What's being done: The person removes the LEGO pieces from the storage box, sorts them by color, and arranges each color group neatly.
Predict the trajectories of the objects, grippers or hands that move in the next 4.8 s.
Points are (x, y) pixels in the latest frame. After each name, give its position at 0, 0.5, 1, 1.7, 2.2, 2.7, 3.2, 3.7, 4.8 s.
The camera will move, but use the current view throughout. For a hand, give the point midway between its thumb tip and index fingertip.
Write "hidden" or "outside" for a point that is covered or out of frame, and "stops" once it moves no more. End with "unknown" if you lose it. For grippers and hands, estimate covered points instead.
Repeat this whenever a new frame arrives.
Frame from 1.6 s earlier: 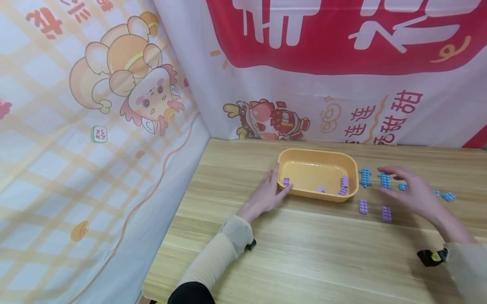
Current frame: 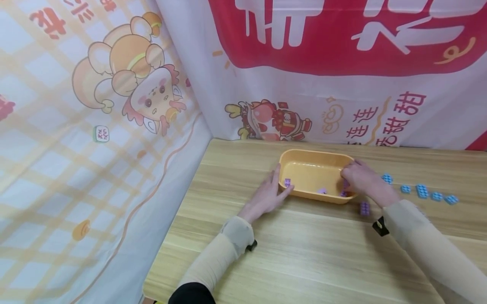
purple LEGO brick: (345, 184) (344, 184) (339, 182) (339, 170) (337, 170) (341, 173) (351, 175) (383, 181) (412, 217)
right hand: (342, 188) (342, 188) (333, 187) (329, 171) (329, 172) (334, 173) (343, 175) (376, 179) (405, 213)

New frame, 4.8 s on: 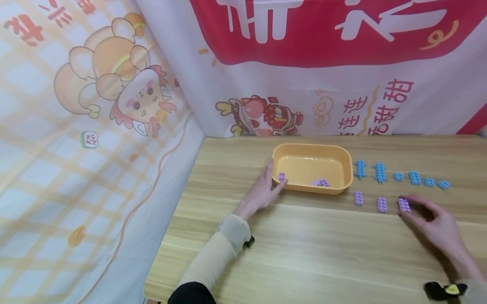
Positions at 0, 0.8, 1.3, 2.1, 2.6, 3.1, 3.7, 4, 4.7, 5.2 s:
purple LEGO brick: (323, 183) (323, 183) (323, 183) (323, 183) (323, 183) (322, 184) (325, 175) (338, 172) (378, 184) (408, 198)
right hand: (397, 202) (396, 198) (369, 174) (327, 171) (322, 180) (321, 183) (320, 177) (333, 173) (371, 182) (403, 196)

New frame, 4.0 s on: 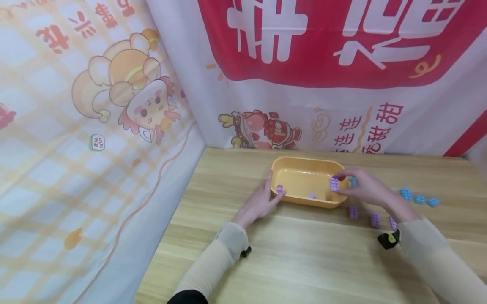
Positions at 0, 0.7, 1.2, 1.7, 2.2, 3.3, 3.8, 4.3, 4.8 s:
purple LEGO brick: (334, 184) (372, 196) (399, 211) (415, 221) (416, 225) stops
right hand: (329, 185) (365, 195) (394, 210) (410, 222) (413, 224) (374, 184) (314, 176) (292, 182) (281, 189)

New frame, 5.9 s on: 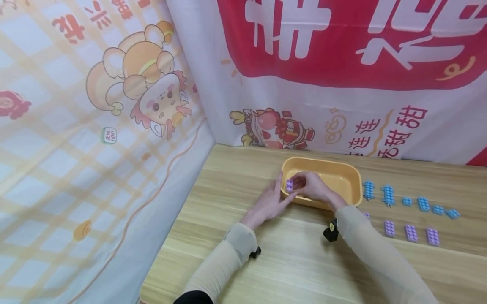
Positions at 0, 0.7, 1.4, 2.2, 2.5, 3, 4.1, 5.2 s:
purple LEGO brick: (289, 186) (286, 186) (299, 182) (332, 179) (351, 177) (385, 180) hidden (449, 240)
right hand: (287, 187) (284, 189) (291, 182) (325, 178) (344, 176) (378, 179) unknown

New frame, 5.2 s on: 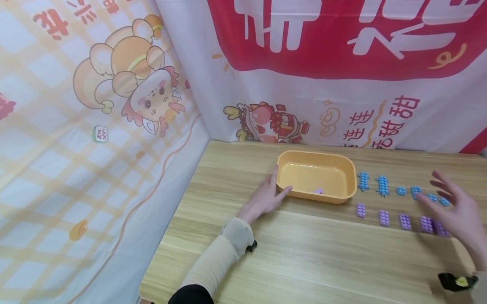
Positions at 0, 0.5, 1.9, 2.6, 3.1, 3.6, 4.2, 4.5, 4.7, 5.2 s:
purple LEGO brick: (319, 191) (319, 191) hidden (317, 188) (317, 181) (320, 178) (325, 175) (329, 172) (330, 173) (350, 173)
right hand: (421, 182) (383, 165) (313, 192) (310, 188) (309, 184) (311, 180) (316, 174) (319, 171) (321, 173) (342, 173)

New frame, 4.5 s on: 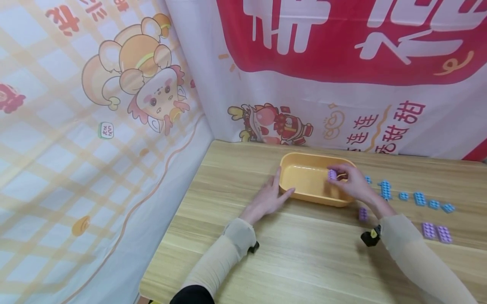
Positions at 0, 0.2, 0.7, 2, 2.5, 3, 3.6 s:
purple LEGO brick: (333, 175) (333, 176) (353, 177) (462, 223) (466, 235) (464, 236) hidden
right hand: (323, 174) (324, 175) (346, 176) (449, 216) (455, 228) (454, 228) unknown

